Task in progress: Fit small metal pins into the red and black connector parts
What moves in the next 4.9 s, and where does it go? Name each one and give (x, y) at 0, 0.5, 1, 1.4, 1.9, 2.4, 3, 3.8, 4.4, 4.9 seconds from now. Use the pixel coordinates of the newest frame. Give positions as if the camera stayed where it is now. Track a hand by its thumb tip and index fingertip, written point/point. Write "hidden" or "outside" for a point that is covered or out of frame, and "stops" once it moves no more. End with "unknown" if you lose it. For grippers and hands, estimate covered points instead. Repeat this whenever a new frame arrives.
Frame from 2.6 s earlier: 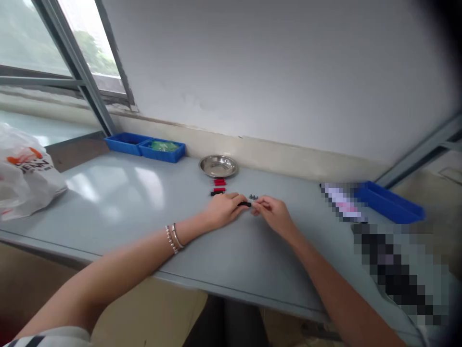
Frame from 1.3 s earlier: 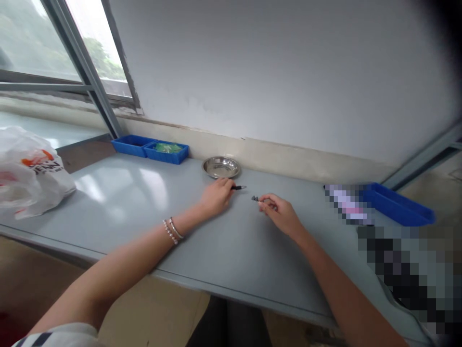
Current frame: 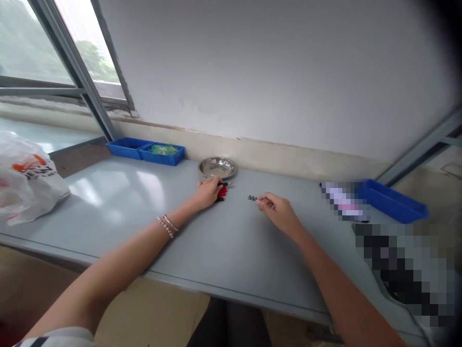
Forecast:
black connector: (219, 200) (225, 216) (225, 216) (225, 216) (225, 216) (229, 224) (244, 213) (241, 204) stops
red connector: (222, 195) (221, 194) (223, 195) (223, 209) stops
small metal pin: hidden hidden hidden hidden hidden hidden hidden (262, 200) (253, 209) (253, 208)
left hand: (220, 186)/(222, 186) (216, 184)/(216, 188) (223, 188)/(224, 189) (228, 193)/(225, 189) (231, 228)/(230, 217) (221, 224)/(224, 223) (235, 216)/(234, 216) (244, 210)/(244, 208) stops
right hand: (258, 201)/(258, 205) (260, 201)/(259, 204) (261, 203)/(259, 200) (288, 201)/(292, 192) (365, 244)/(395, 251) (354, 236)/(389, 237) (276, 207)/(277, 197) (261, 198)/(260, 200) (250, 211)/(251, 209) (251, 206)/(251, 212)

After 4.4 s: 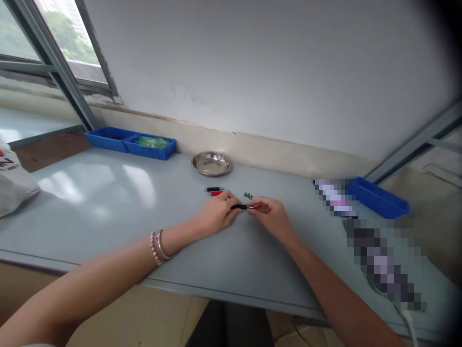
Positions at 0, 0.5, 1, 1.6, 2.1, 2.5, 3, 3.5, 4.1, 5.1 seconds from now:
black connector: (240, 206) (241, 207) (240, 206) (241, 206) (213, 180) (214, 187) (215, 193) stops
red connector: (221, 211) (221, 211) (221, 211) (221, 211) (221, 211) (221, 211) (221, 211) (225, 211) (246, 215) (243, 210)
red connector: (216, 194) (216, 194) (216, 194) (216, 194) (216, 194) (216, 194) (220, 207) hidden hidden hidden
small metal pin: (249, 207) (250, 207) (247, 206) (248, 206) (221, 179) (222, 187) (223, 194) hidden hidden hidden
small metal pin: hidden hidden hidden hidden hidden hidden hidden (250, 196) (247, 210) (248, 209)
left hand: (239, 210)/(241, 207) (239, 210)/(241, 206) (240, 209)/(240, 205) (240, 210)/(242, 205) (213, 182)/(213, 182) (219, 188)/(217, 187) (225, 202)/(218, 192) (220, 212)/(217, 210) (235, 215)/(233, 214) (235, 209)/(235, 209)
right hand: (247, 210)/(248, 207) (248, 205)/(247, 211) (248, 206)/(248, 208) (248, 206)/(249, 212) (253, 203)/(253, 208) (258, 200)/(256, 196) (252, 202)/(251, 195) (251, 198)/(249, 198) (244, 210)/(244, 208) (246, 213)/(249, 209)

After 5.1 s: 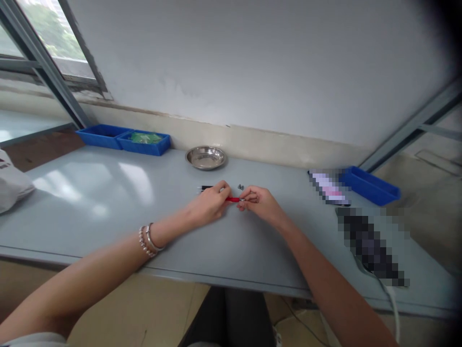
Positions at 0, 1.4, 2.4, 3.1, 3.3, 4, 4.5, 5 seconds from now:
red connector: (232, 200) (233, 197) (208, 184) stops
red connector: hidden hidden (213, 198) (220, 203) (229, 202) (233, 198) stops
small metal pin: (241, 200) (241, 198) (217, 183) hidden hidden hidden hidden hidden
small metal pin: hidden hidden (242, 188) (236, 200) (236, 200) (241, 196) stops
left hand: (228, 201)/(228, 201) (231, 199)/(229, 198) (209, 182)/(209, 183) (218, 205)/(213, 206) (226, 206)/(221, 205) (232, 202)/(229, 202) stops
right hand: (239, 204)/(242, 200) (238, 199)/(242, 203) (243, 190)/(241, 189) (237, 203)/(236, 201) (234, 203)/(235, 200) (238, 196)/(241, 199) stops

